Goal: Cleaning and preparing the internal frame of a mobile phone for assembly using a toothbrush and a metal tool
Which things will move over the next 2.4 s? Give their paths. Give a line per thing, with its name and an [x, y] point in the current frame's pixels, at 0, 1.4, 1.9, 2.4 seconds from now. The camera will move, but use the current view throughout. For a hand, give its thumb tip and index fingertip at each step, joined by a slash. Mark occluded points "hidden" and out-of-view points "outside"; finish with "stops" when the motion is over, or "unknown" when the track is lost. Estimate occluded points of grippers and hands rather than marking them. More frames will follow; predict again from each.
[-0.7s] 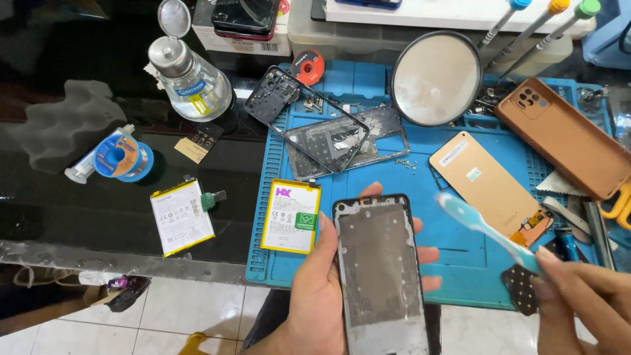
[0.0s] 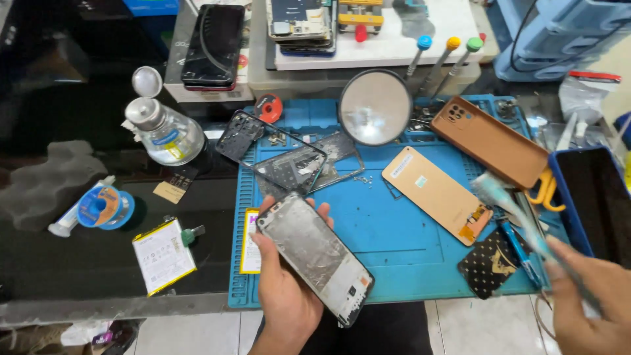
black and silver phone frame: [315, 258] [275, 208] [244, 208] [243, 212]
teal and white toothbrush: [537, 242] [401, 345] [398, 271] [384, 333]
left hand: [256, 233]/[271, 198] [225, 251]/[195, 191] [191, 264]/[156, 198] [191, 275]/[147, 205]
right hand: [543, 274]/[541, 238] [454, 313]/[448, 286] [440, 291]/[417, 268] [407, 353]/[409, 324]

